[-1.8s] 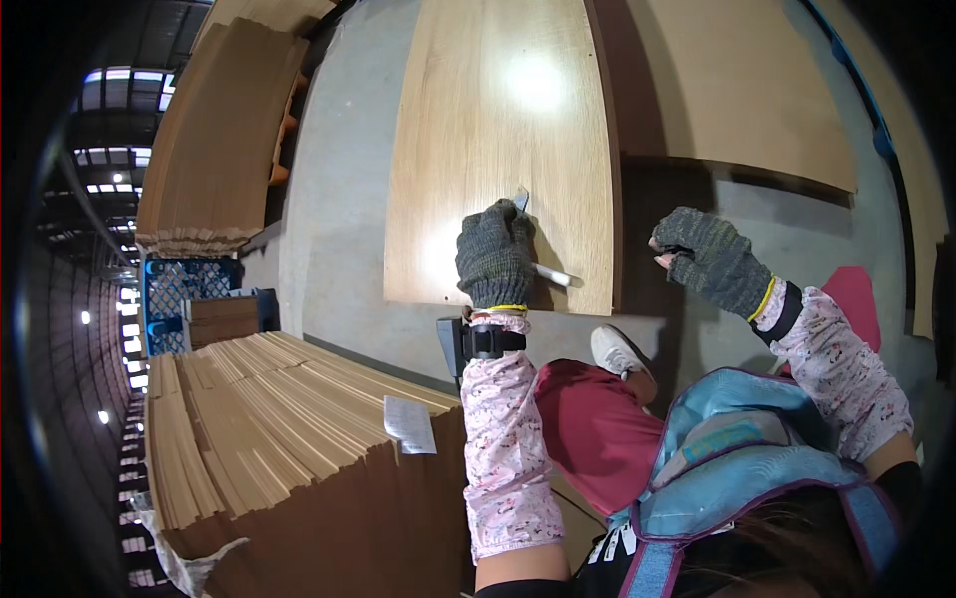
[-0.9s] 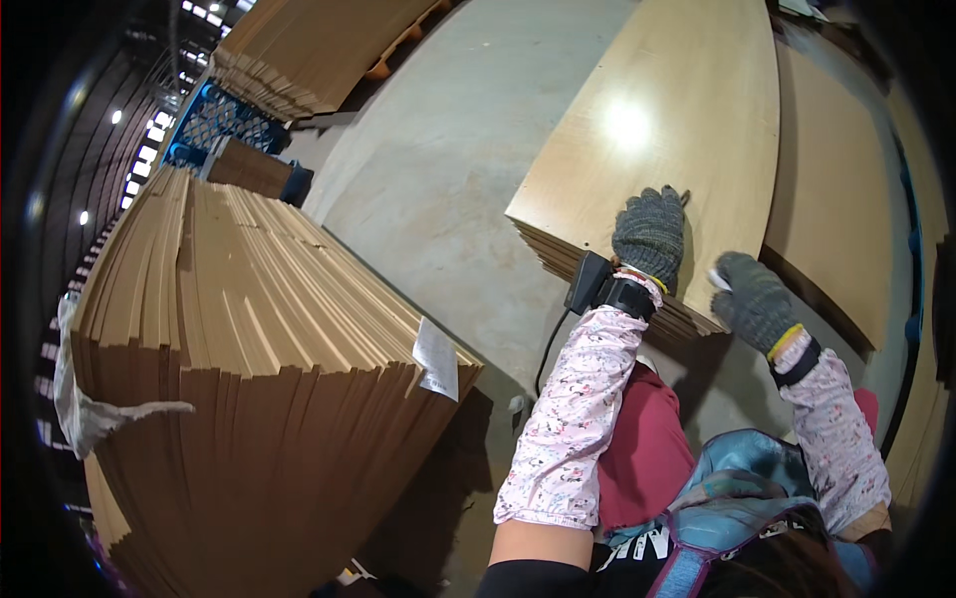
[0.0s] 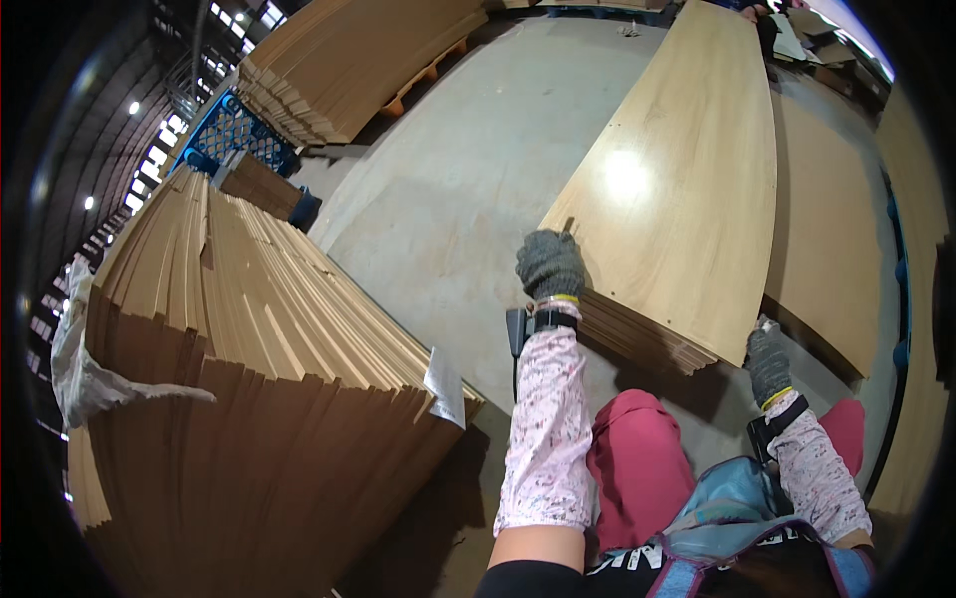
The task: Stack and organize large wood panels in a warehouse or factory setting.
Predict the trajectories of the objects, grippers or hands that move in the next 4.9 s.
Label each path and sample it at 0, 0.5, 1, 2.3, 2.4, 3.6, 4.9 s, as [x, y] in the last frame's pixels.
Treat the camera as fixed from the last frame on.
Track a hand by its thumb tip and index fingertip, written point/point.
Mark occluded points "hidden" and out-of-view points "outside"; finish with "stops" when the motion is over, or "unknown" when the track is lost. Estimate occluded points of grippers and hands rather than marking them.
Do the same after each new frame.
long light wood panel: [680, 179] [743, 213] [731, 248] [731, 226] stops
small metal scraper blade: [568, 226] [665, 310] [618, 308] [643, 291] stops
white marker stick: [765, 324] [783, 315] [804, 304] [724, 297] stops
left hand: [566, 236]/[549, 245] [650, 324]/[648, 322] [610, 310]/[606, 320] [638, 300]/[633, 297] [640, 302]/[634, 298] [641, 288]/[627, 297] [638, 280]/[623, 296]
right hand: [751, 329]/[750, 322] [828, 387]/[830, 371] [802, 306]/[802, 291] [724, 306]/[718, 290] stops

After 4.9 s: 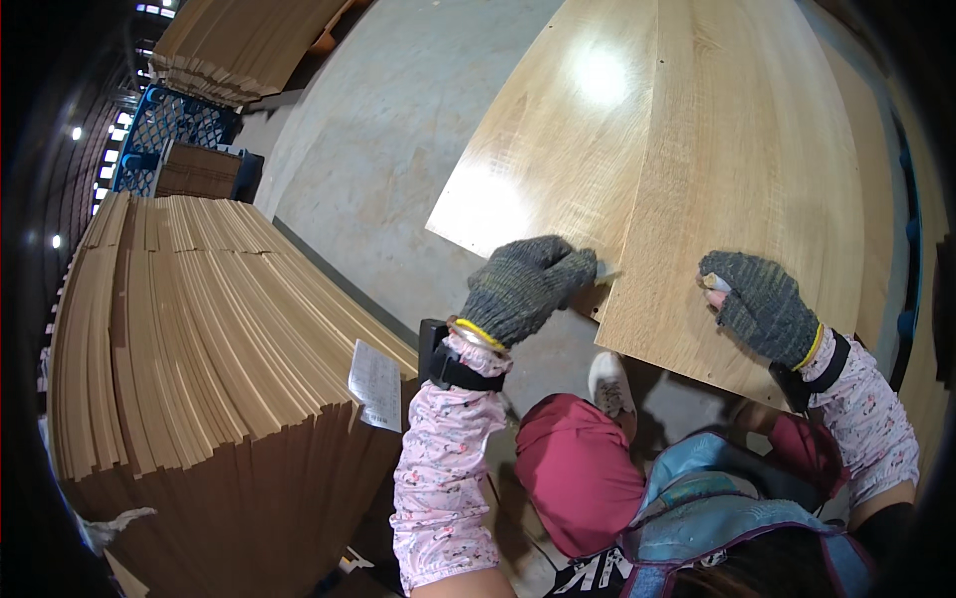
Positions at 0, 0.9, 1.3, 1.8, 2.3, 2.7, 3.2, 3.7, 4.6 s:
long light wood panel: [747, 172] [779, 157] [795, 169] [774, 148] [775, 142] [793, 127] [812, 135] [786, 123] [807, 121]
small metal scraper blade: [603, 272] [592, 248] [536, 228] [495, 312] [497, 300] [501, 307] [517, 287] [531, 269] [541, 264]
white marker stick: [715, 283] [802, 363] [801, 379] [624, 285] [634, 280] [622, 289] [740, 343] [810, 382] [807, 374]
left hand: [597, 264]/[578, 278] [615, 270]/[579, 258] [557, 244]/[529, 248] [526, 316]/[531, 322] [530, 317]/[532, 317] [530, 311]/[535, 318] [525, 297]/[524, 299] [541, 288]/[533, 274] [561, 282]/[542, 274]
right hand: [716, 304]/[712, 272] [792, 380]/[800, 360] [787, 391]/[794, 375] [639, 298]/[631, 267] [642, 292]/[637, 266] [633, 295]/[630, 272] [654, 357]/[646, 331] [806, 384]/[810, 376] [802, 377]/[808, 364]

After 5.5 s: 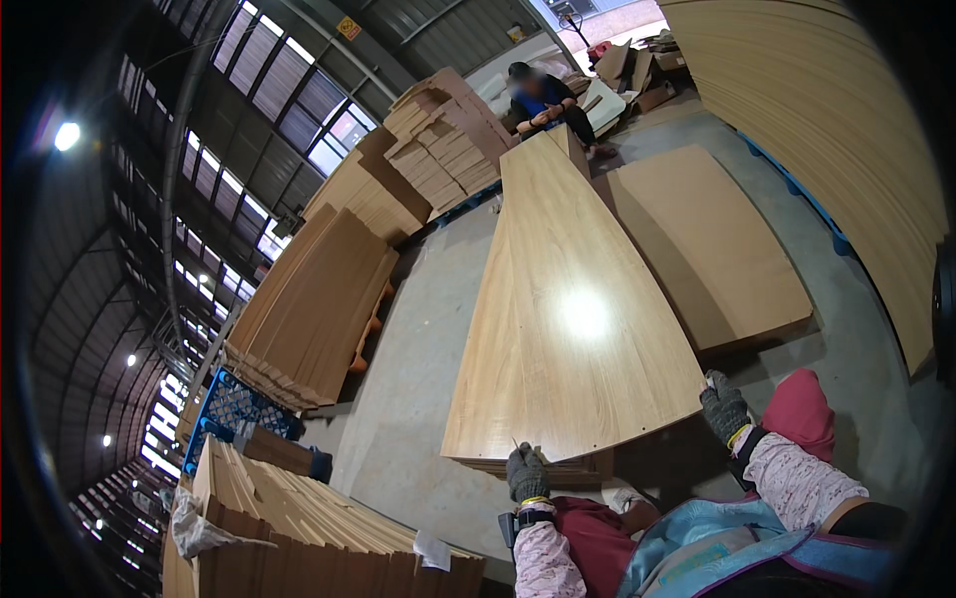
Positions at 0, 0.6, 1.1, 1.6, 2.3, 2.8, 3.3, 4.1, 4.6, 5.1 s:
long light wood panel: [583, 292] [583, 293] [584, 293] [586, 294] [588, 293] [576, 293] [615, 295] [678, 263] [764, 285] [735, 330]
small metal scraper blade: [515, 444] [515, 444] [516, 444] [516, 443] [518, 443] [493, 450] [574, 420] [712, 381] [667, 413] [623, 440]
left hand: [526, 446]/[525, 452] [526, 447]/[525, 452] [528, 446]/[527, 451] [528, 450]/[524, 451] [532, 445]/[531, 450] [510, 447]/[512, 441] [597, 437]/[572, 416] [722, 393]/[702, 370] [697, 439]/[710, 411] [637, 467]/[644, 440]
right hand: [703, 388]/[708, 375] [704, 386]/[708, 373] [704, 387]/[709, 373] [705, 386]/[712, 372] [709, 385]/[714, 371] [697, 408]/[699, 410] [726, 428]/[725, 433] [732, 421]/[729, 414] [833, 406]/[846, 388] [805, 434]/[818, 425]

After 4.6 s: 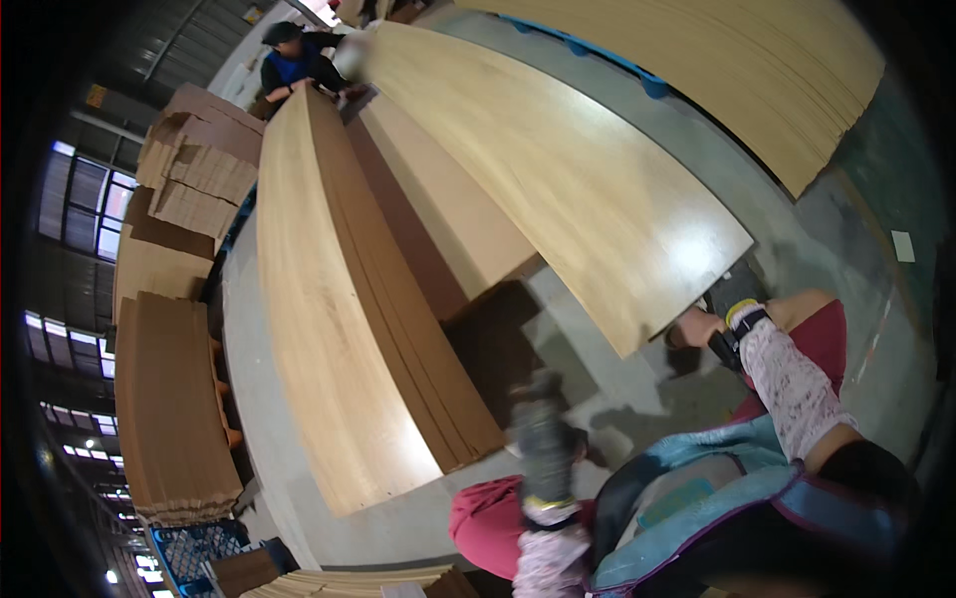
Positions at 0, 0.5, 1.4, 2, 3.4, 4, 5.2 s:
long light wood panel: [560, 172] [546, 225] [543, 190] [540, 182] [523, 206] stops
long light wood panel: [321, 306] [321, 306] [321, 306] [321, 306] [321, 306] [318, 346] [365, 327]
small metal scraper blade: [505, 406] [476, 449] [540, 479] [518, 518] [323, 515] [328, 509] [353, 511]
white marker stick: hidden hidden hidden hidden [491, 387] [485, 399] [511, 325]
left hand: [558, 417]/[557, 383] [510, 466]/[498, 435] [567, 490]/[559, 473] [550, 528]/[536, 505] [335, 516]/[329, 514] [335, 506]/[330, 509] [361, 497]/[360, 493]
right hand: [704, 274]/[714, 251] [677, 299]/[688, 284] [605, 350]/[610, 334] [613, 357]/[615, 329] [488, 397]/[478, 387] [475, 413]/[471, 396] [494, 339]/[495, 335]

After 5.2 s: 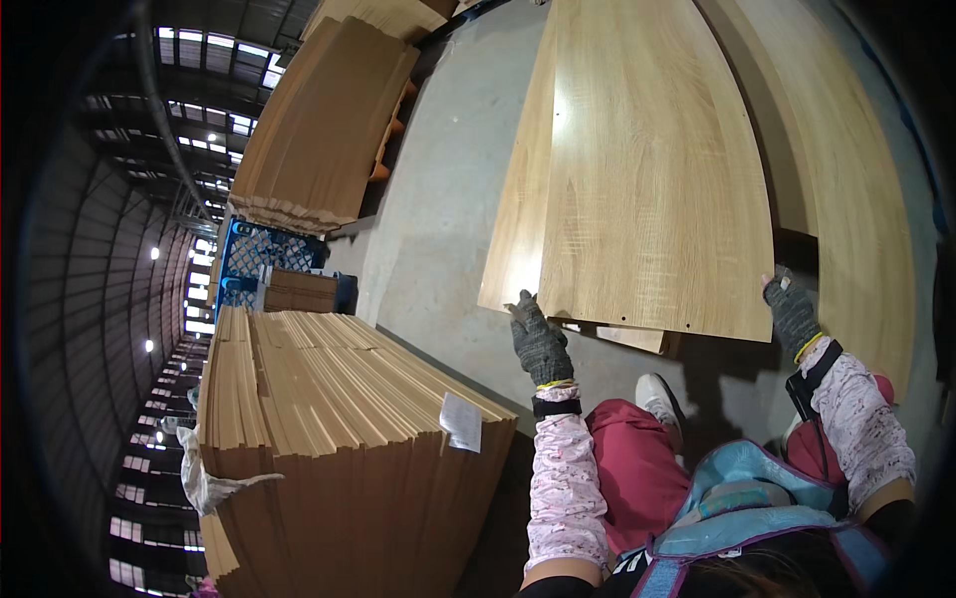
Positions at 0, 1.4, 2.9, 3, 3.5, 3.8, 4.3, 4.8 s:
long light wood panel: [657, 157] [745, 143] [835, 203] [828, 202] [827, 231] [827, 231] [830, 205] [844, 210]
small metal scraper blade: [509, 308] hidden hidden hidden [708, 365] [725, 335] hidden hidden
white marker stick: [784, 283] hidden [918, 335] [915, 332] [914, 349] [918, 358] hidden hidden
left hand: [533, 302]/[529, 296] [798, 369]/[775, 323] [789, 369]/[788, 352] [772, 369]/[768, 353] [727, 379]/[725, 373] [745, 350]/[739, 340] [783, 345]/[769, 334] [786, 361]/[780, 338]
right hand: [765, 279]/[762, 275] [792, 330]/[791, 328] [906, 324]/[902, 331] [905, 324]/[903, 334] [908, 354]/[911, 356] [909, 373]/[911, 375] [933, 351]/[935, 357] unknown

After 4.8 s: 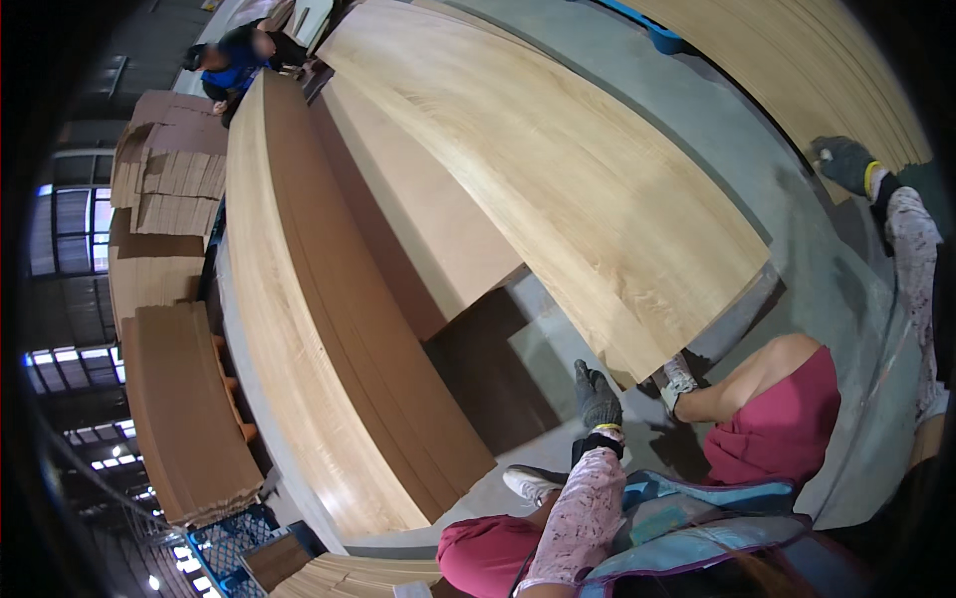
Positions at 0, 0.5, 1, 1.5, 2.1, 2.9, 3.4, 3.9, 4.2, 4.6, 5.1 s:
long light wood panel: [560, 179] [559, 163] [553, 169] [490, 166] [490, 166] [490, 166] hidden hidden hidden hidden hidden
long light wood panel: [284, 329] [284, 329] [284, 329] [284, 329] [346, 370] [427, 302] [448, 291] [455, 278] [453, 285] [454, 300] [457, 298]
small metal scraper blade: hidden hidden hidden [390, 543] [357, 498] [387, 506] [408, 510] [397, 512] [399, 511] [402, 515] [393, 520]
white marker stick: [823, 154] hidden hidden hidden [473, 441] [546, 404] hidden hidden hidden hidden hidden
left hand: [601, 375]/[581, 362] [624, 358]/[592, 359] [613, 361]/[589, 352] [412, 532]/[403, 518] [363, 506]/[353, 505] [418, 539]/[406, 530] [410, 521]/[407, 513] [396, 520]/[401, 514] [399, 521]/[402, 515] [401, 523]/[403, 519] [392, 528]/[396, 525]
right hand: [822, 165]/[820, 150] [749, 251]/[752, 231] [744, 234]/[746, 222] [572, 310]/[552, 289] [462, 457]/[460, 437] [550, 426]/[534, 402] [513, 441]/[521, 407] [516, 441]/[528, 405] [508, 447]/[522, 412] [518, 440]/[525, 408] [525, 433]/[530, 402]

